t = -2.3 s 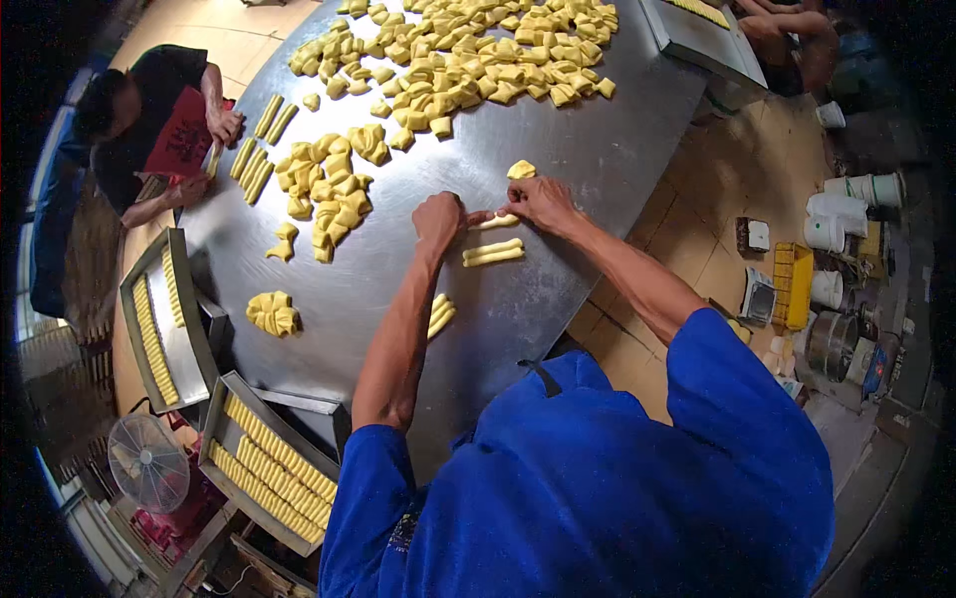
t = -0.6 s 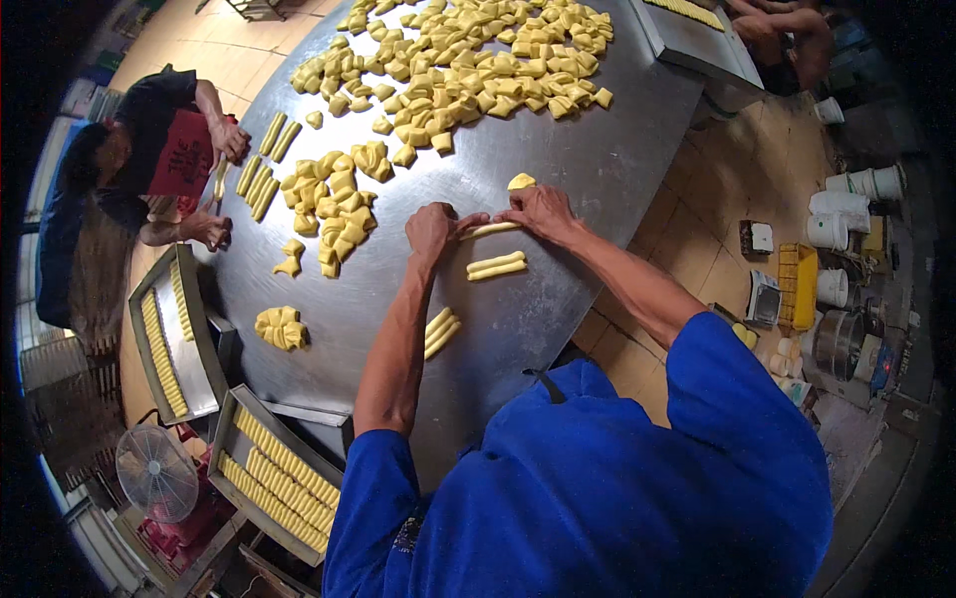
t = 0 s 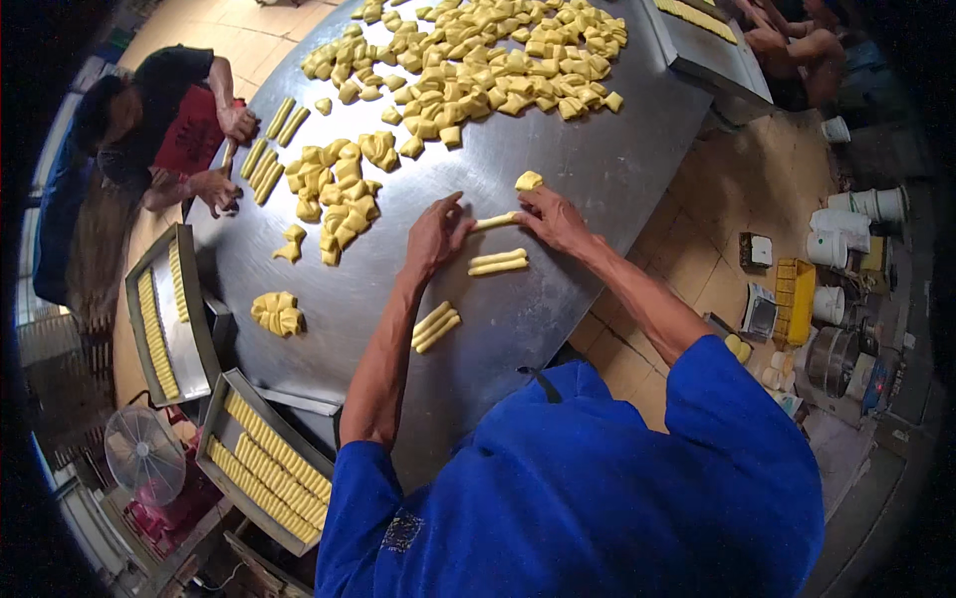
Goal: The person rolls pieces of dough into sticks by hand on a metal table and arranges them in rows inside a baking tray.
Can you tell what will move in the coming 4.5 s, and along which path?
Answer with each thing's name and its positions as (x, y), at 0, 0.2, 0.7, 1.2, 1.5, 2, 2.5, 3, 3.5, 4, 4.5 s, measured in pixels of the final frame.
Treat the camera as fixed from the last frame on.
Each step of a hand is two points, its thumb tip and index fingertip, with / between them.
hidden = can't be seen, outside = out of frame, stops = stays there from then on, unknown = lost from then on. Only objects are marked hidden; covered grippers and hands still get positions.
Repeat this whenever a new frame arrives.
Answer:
yellow dough stick: (494, 221) (495, 220) (502, 251) hidden hidden hidden hidden hidden hidden hidden hidden
bunch of yellow dough sticks: (497, 262) (497, 262) (502, 262) (507, 256) (490, 266) (352, 431) (252, 491) (231, 434) stops
left hand: (470, 214)/(458, 201) (471, 231)/(476, 207) (476, 264)/(481, 247) (487, 266)/(486, 258) (488, 276)/(473, 246) (365, 421)/(359, 392) (259, 486)/(250, 470) (231, 434)/(226, 425) (237, 433)/(229, 425) (242, 458)/(222, 444) (232, 442)/(231, 429)
right hand: (514, 213)/(520, 204) (514, 220)/(515, 210) (525, 251)/(519, 246) (523, 259)/(521, 243) (504, 261)/(499, 247) (353, 418)/(350, 401) (252, 477)/(246, 457) (233, 415)/(231, 402) (240, 421)/(237, 408) (263, 438)/(249, 417) (256, 426)/(237, 410)

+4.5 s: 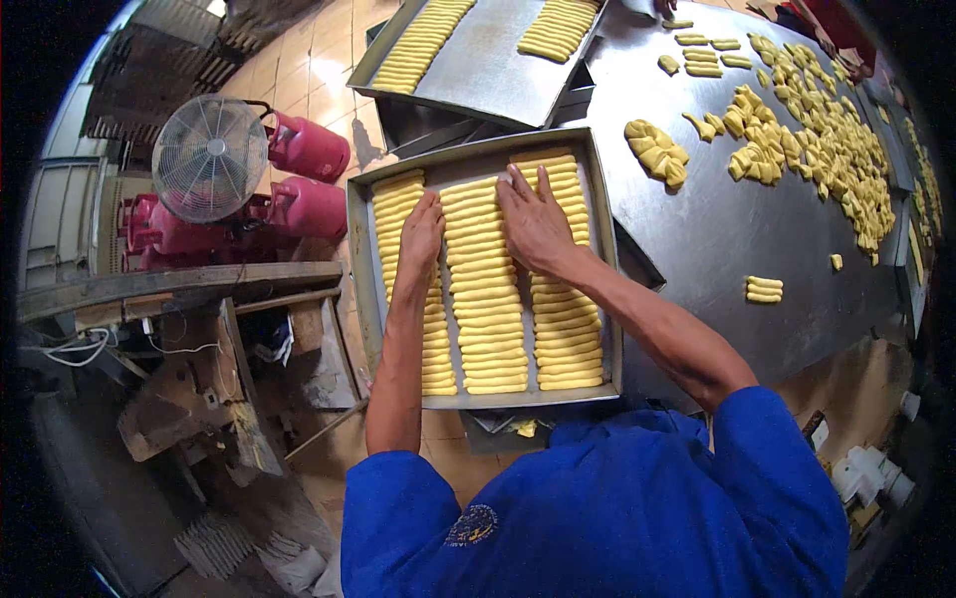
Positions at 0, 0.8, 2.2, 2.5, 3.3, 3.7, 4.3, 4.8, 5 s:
bunch of yellow dough sticks: (763, 289) (763, 289) (523, 207) (474, 180) (465, 171) stops
left hand: (438, 203)/(436, 191) (479, 177)/(459, 154) (500, 225)/(494, 197) (451, 188)/(448, 172) (447, 173)/(440, 161) (439, 206)/(446, 171) (439, 201)/(432, 174) (437, 207)/(431, 179) (436, 209)/(430, 184)
right hand: (511, 214)/(505, 177) (780, 312)/(782, 302) (556, 190)/(551, 173) (492, 165)/(491, 151) (493, 161)/(495, 150) (516, 177)/(494, 157) (518, 197)/(509, 165) (524, 197)/(510, 162) (520, 226)/(504, 193)

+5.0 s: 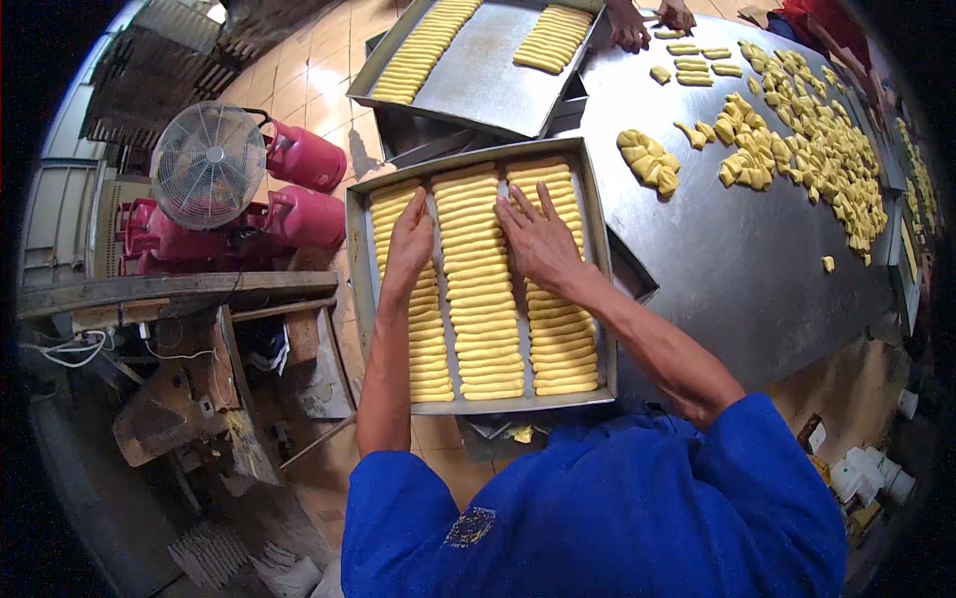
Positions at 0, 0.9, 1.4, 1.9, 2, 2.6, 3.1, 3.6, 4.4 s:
bucket with green lid: hidden hidden (617, 468) (638, 480) (646, 470) hidden hidden hidden hidden
yellow dough piece: hidden hidden hidden hidden hidden hidden hidden (665, 154) (765, 303)
left hand: (442, 211)/(435, 187) (492, 225)/(496, 220) (595, 468)/(589, 480) (628, 483)/(601, 487) (635, 475)/(607, 482) (648, 463)/(634, 479) (623, 468)/(610, 472) (601, 484)/(598, 479) (743, 303)/(738, 292)
right hand: (523, 230)/(508, 197) (735, 321)/(740, 297) (729, 319)/(732, 284) (742, 323)/(735, 286) (742, 321)/(735, 285) (739, 331)/(733, 295) (740, 323)/(734, 291) (656, 147)/(655, 144) (772, 315)/(774, 300)

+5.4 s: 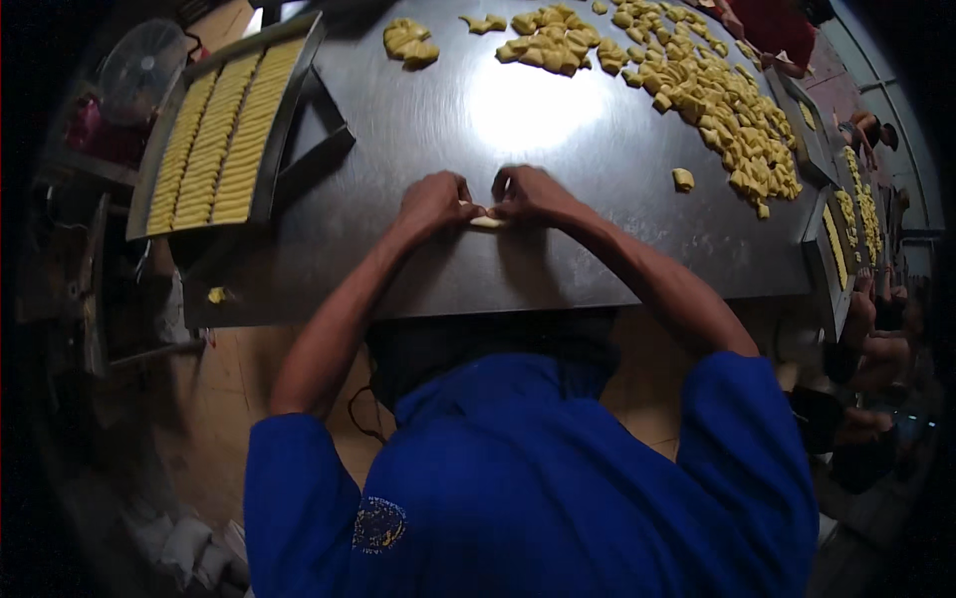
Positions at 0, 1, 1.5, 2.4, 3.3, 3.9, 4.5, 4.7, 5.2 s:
yellow dough piece: hidden hidden hidden hidden (513, 149) (497, 187) (488, 174) stops
left hand: (478, 215)/(456, 209) (483, 215)/(440, 211) (483, 210)/(436, 210) (449, 193)/(436, 200) (490, 139)/(490, 128) (490, 180)/(500, 176) (467, 170)/(440, 165) (471, 171)/(447, 168) (486, 169)/(442, 168)
right hand: (495, 216)/(505, 194) (499, 210)/(515, 191) (498, 204)/(513, 189) (450, 63)/(458, 57) (515, 156)/(511, 138) (504, 188)/(494, 181) (497, 168)/(522, 153) (509, 161)/(523, 155) (500, 163)/(518, 155)

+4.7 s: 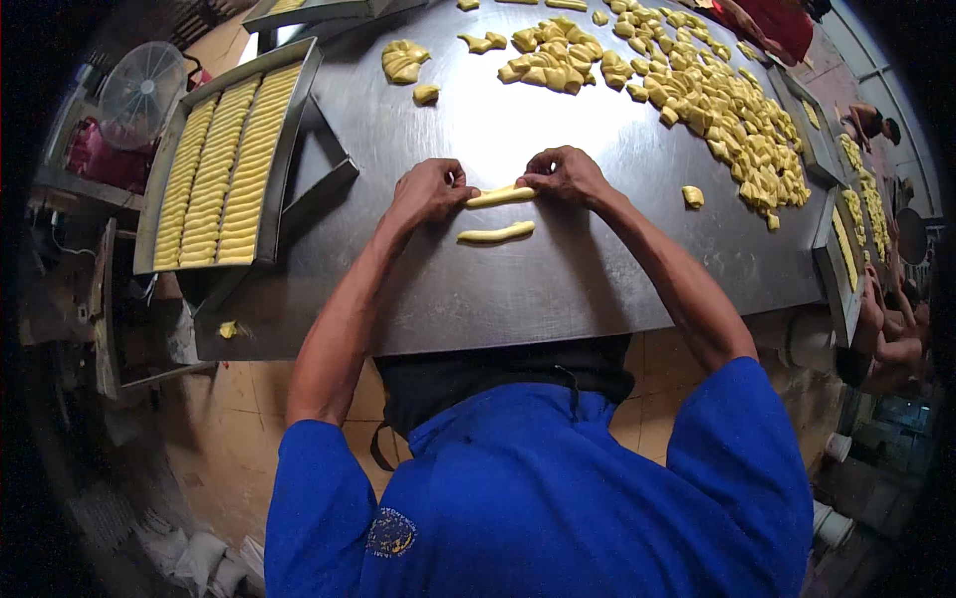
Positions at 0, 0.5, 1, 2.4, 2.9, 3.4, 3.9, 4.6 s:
yellow dough piece: (500, 196) (496, 197) (493, 193) (494, 184) (494, 184) (494, 184) (494, 223) (486, 225)
left hand: (476, 196)/(452, 193) (491, 192)/(447, 193) (492, 190)/(442, 187) (484, 217)/(438, 218) (465, 225)/(438, 228) (464, 190)/(467, 170) (472, 248)/(471, 222) (471, 225)/(451, 189)
right hand: (515, 184)/(528, 175) (505, 186)/(523, 176) (505, 181)/(522, 174) (510, 210)/(539, 207) (520, 208)/(539, 208) (523, 188)/(523, 182) (533, 238)/(519, 214) (504, 152)/(508, 142)

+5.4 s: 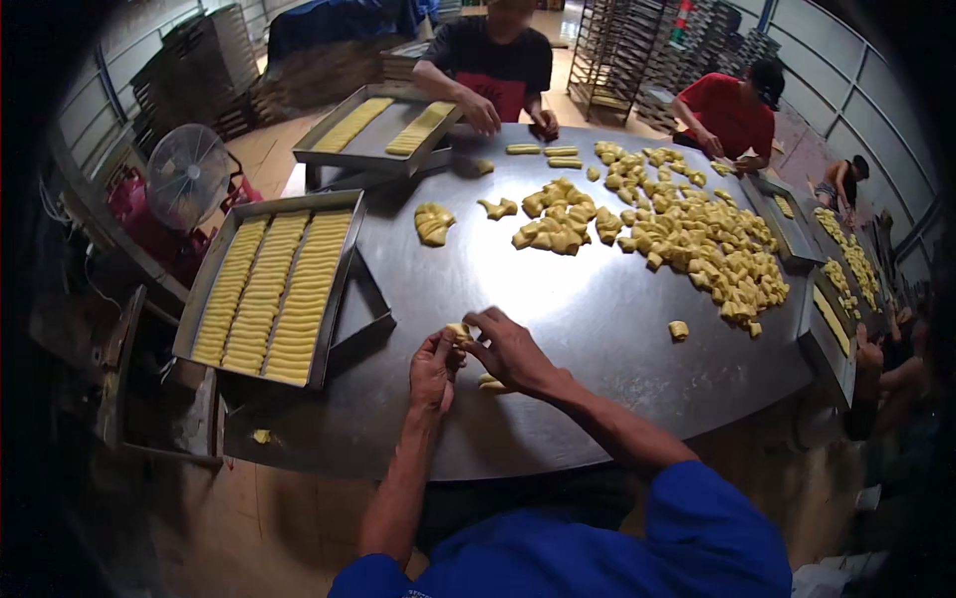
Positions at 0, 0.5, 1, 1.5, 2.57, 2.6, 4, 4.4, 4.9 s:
yellow dough piece: (459, 333) (497, 345) (502, 338) (509, 339) (501, 339) (504, 337) (501, 331) (500, 329) (511, 353)
left hand: (449, 333)/(454, 328) (487, 344)/(497, 344) (508, 334)/(495, 336) (494, 339)/(472, 338) (505, 333)/(465, 333) (505, 332)/(465, 332) (493, 327)/(455, 328) (483, 337)/(475, 320) (487, 359)/(488, 346)
right hand: (470, 345)/(468, 322) (504, 346)/(505, 326) (508, 336)/(517, 325) (529, 329)/(540, 317) (516, 326)/(530, 315) (517, 326)/(530, 314) (510, 320)/(531, 313) (530, 322)/(531, 314) (539, 348)/(535, 341)

